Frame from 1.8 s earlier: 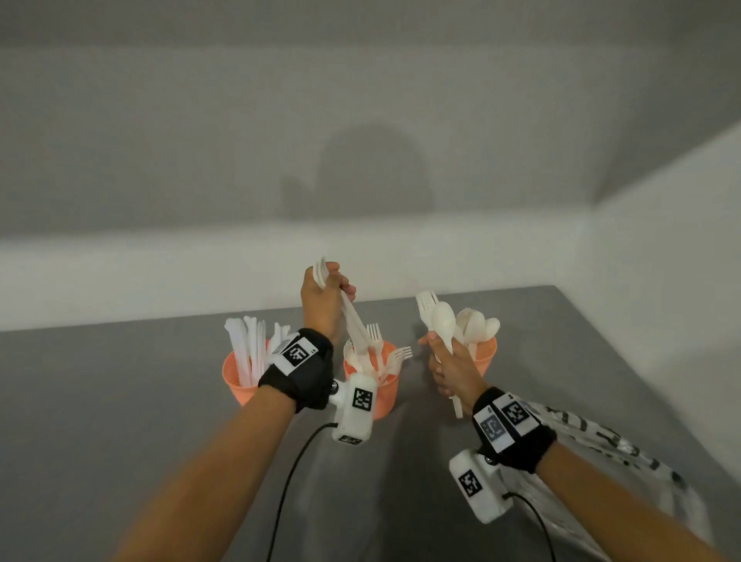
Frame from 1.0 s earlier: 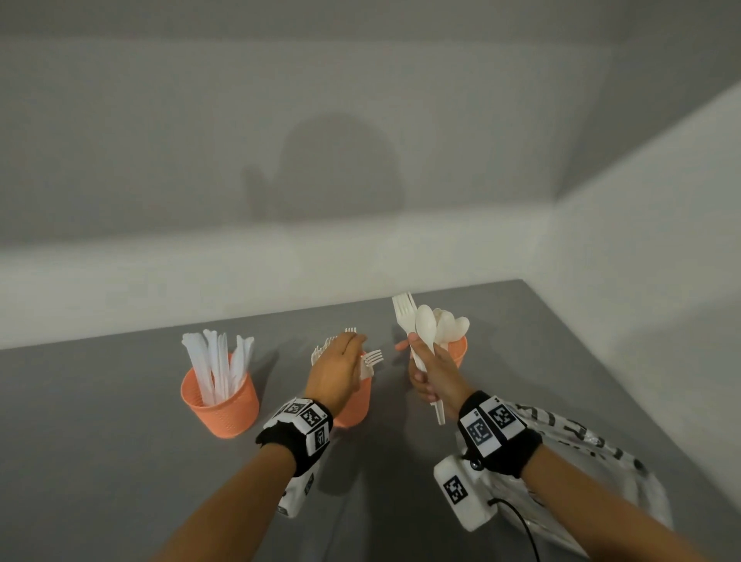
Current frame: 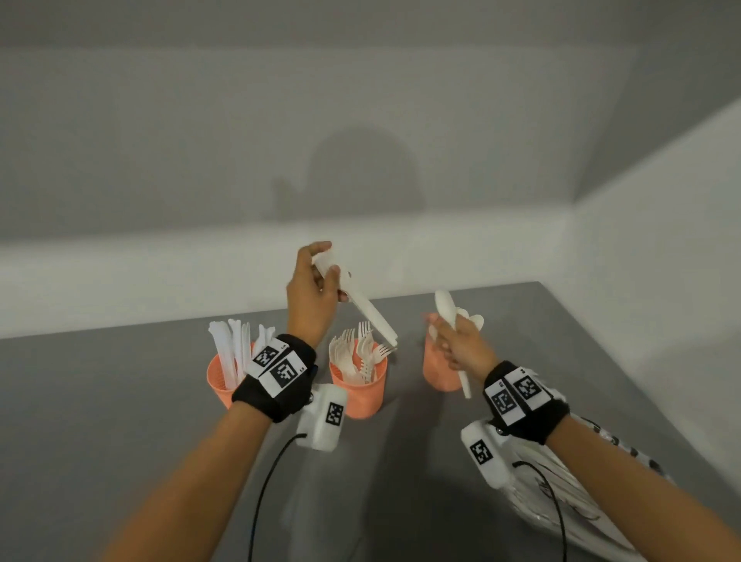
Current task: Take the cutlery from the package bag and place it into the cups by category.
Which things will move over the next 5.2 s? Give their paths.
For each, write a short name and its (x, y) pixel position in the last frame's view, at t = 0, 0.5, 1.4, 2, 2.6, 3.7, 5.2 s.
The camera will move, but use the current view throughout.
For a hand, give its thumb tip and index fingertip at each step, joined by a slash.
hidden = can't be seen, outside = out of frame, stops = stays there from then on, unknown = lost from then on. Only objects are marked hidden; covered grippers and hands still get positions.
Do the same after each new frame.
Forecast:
clear printed plastic bag: (585, 492) (585, 492) (585, 492) (585, 492) (615, 509) (596, 486) (585, 489)
white plastic forks: (359, 301) (342, 325) (363, 349) hidden hidden hidden hidden
white plastic spoon: (455, 340) (466, 316) (457, 330) hidden hidden hidden hidden
bunch of mixed white cutlery: hidden hidden hidden hidden hidden (531, 446) (547, 435)
left hand: (331, 267)/(330, 250) (332, 294)/(340, 278) (362, 333)/(364, 329) (385, 351)/(362, 317) (507, 400)/(514, 379) (498, 436)/(507, 418) (509, 433)/(505, 410)
right hand: (434, 309)/(426, 321) (470, 305)/(458, 287) (469, 318)/(454, 312) (424, 320)/(446, 293) (555, 446)/(555, 456) (525, 464)/(528, 434) (549, 464)/(550, 425)

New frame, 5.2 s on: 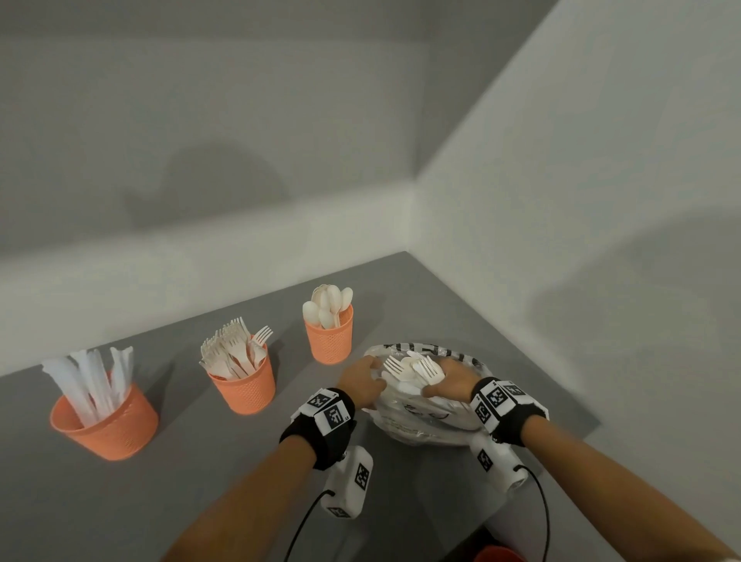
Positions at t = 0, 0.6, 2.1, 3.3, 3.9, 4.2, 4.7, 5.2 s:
clear printed plastic bag: (426, 400) (401, 373) stops
bunch of mixed white cutlery: (415, 373) (419, 330) (201, 333) (221, 355) (226, 354) (227, 353) (228, 351) (222, 337)
white plastic knives: hidden hidden hidden hidden (145, 344) (146, 344) (161, 353) (158, 328)
left hand: (383, 380)/(380, 363) (361, 330)/(363, 341) (228, 318)/(216, 318) (157, 307)/(163, 315) (165, 302)/(170, 300) (153, 302)/(153, 308) (156, 323)/(177, 332) (192, 305)/(184, 306)
right hand: (418, 394)/(417, 364) (404, 329)/(403, 321) (196, 347)/(196, 337) (194, 365)/(202, 372) (210, 365)/(211, 364) (207, 367)/(208, 369) (199, 358)/(208, 367) (223, 353)/(226, 339)

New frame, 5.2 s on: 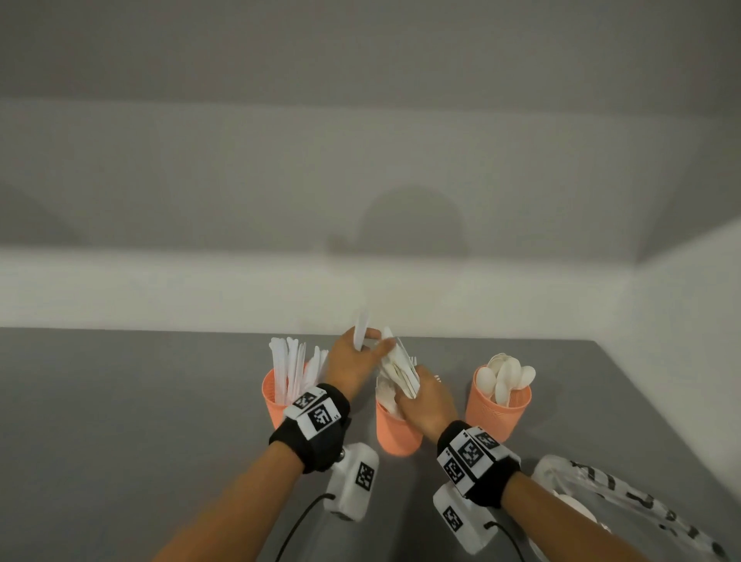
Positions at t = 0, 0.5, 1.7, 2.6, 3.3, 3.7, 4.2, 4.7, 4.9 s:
bunch of mixed white cutlery: (402, 373) (405, 370) (393, 372) (403, 359) (406, 371) (397, 372) (391, 383) stops
white plastic knives: (359, 345) (356, 346) (359, 373) (371, 370) (332, 354) (256, 309) (289, 360) hidden hidden
left hand: (390, 335)/(382, 334) (364, 324)/(361, 328) (396, 354)/(391, 361) (410, 355)/(405, 369) (330, 324)/(335, 329) (274, 281)/(270, 315) (295, 347)/(290, 338) (302, 345)/(298, 344) (329, 324)/(328, 317)
right hand: (397, 387)/(400, 374) (400, 387)/(403, 373) (382, 399)/(395, 369) (384, 371)/(380, 366) (395, 358)/(387, 373) (393, 349)/(380, 375) (387, 368)/(371, 380) (386, 373)/(375, 389) (379, 366)/(374, 383)

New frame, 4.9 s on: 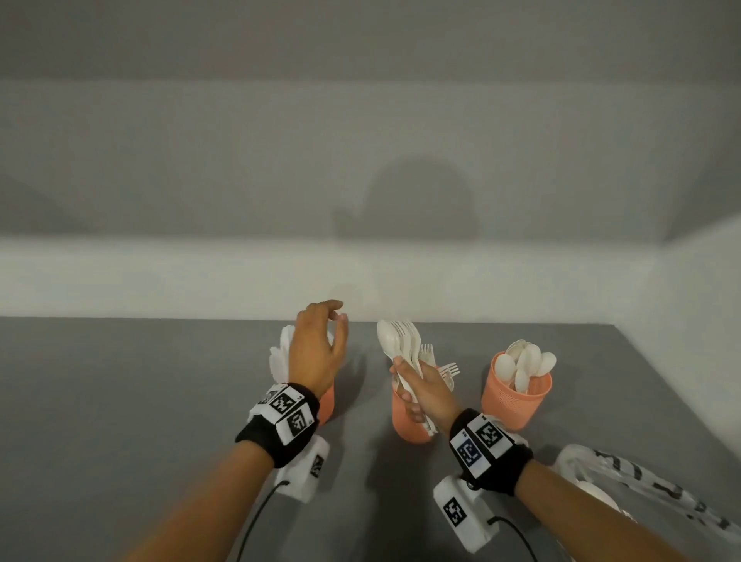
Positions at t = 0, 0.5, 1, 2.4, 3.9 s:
bunch of mixed white cutlery: (409, 371) (420, 372) (420, 372) (419, 347) hidden
left hand: (344, 313)/(342, 305) (390, 342)/(388, 324) (395, 340)/(396, 328) (424, 340)/(425, 335) (398, 306)/(407, 303)
right hand: (396, 354)/(391, 372) (408, 357)/(400, 367) (406, 365)/(402, 384) (414, 358)/(408, 354) (556, 311)/(565, 328)

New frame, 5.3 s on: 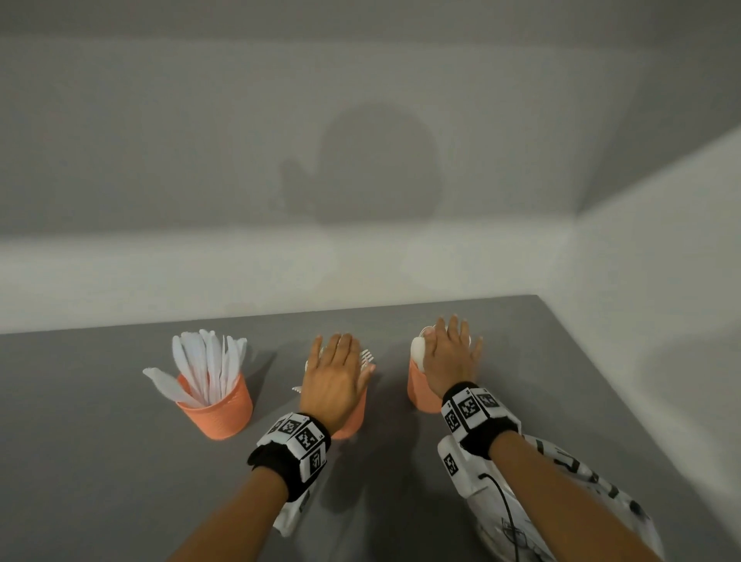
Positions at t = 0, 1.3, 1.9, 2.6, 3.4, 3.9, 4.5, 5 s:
clear printed plastic bag: (567, 504) (579, 555) (567, 545) (557, 534) (534, 506) stops
bunch of mixed white cutlery: hidden (512, 485) (507, 472) (521, 477) (579, 416) (432, 368) (313, 360) (278, 382)
left hand: (369, 358)/(355, 358) (476, 491)/(492, 453) (480, 473)/(485, 434) (478, 457)/(480, 438) (490, 433)/(482, 451) (369, 403)/(403, 425) (335, 367)/(322, 356) (288, 337)/(295, 351)
right hand: (434, 329)/(441, 317) (520, 529)/(523, 474) (518, 518)/(522, 470) (525, 511)/(529, 494) (553, 403)/(560, 404) (406, 351)/(412, 357) (305, 360)/(297, 368) (251, 398)/(245, 405)

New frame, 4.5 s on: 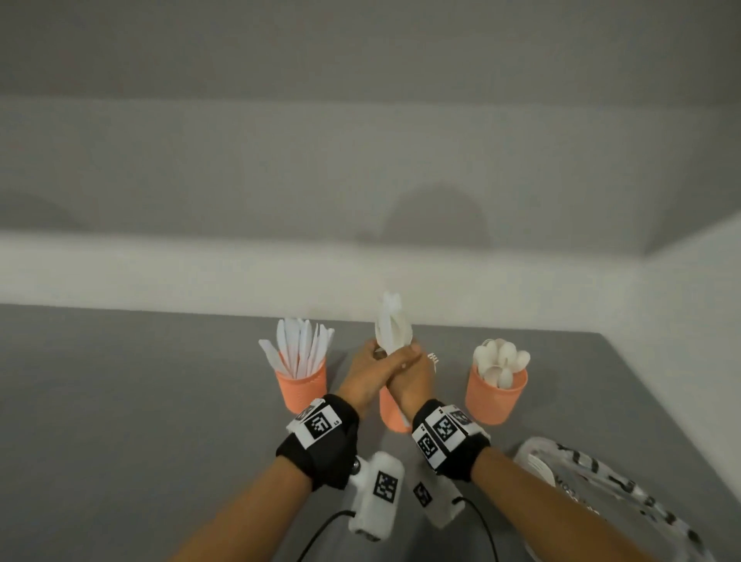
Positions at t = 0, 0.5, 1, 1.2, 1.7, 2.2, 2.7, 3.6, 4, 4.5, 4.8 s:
bunch of mixed white cutlery: (395, 345) (365, 359) (382, 344) (378, 345) (390, 345) (372, 343) (371, 341) (368, 349) (372, 349) (370, 346) (362, 344)
white plastic knives: hidden hidden hidden hidden (356, 345) (274, 303) (286, 333) hidden hidden hidden hidden
left hand: (415, 351)/(401, 345) (377, 324)/(380, 337) (368, 311)/(366, 313) (369, 319)/(367, 322) (344, 308)/(344, 320) (279, 290)/(272, 259) (292, 338)/(292, 321) (372, 312)/(374, 311) (352, 302)/(354, 308) (348, 309)/(342, 311) (336, 310)/(344, 316)
right hand: (387, 346)/(382, 350) (343, 369)/(339, 372) (360, 336)/(358, 338) (358, 337)/(355, 344) (369, 337)/(365, 349) (354, 334)/(357, 346) (351, 342)/(358, 354) (346, 351)/(349, 358) (362, 331)/(356, 352) (352, 337)/(355, 342) (347, 331)/(349, 348)

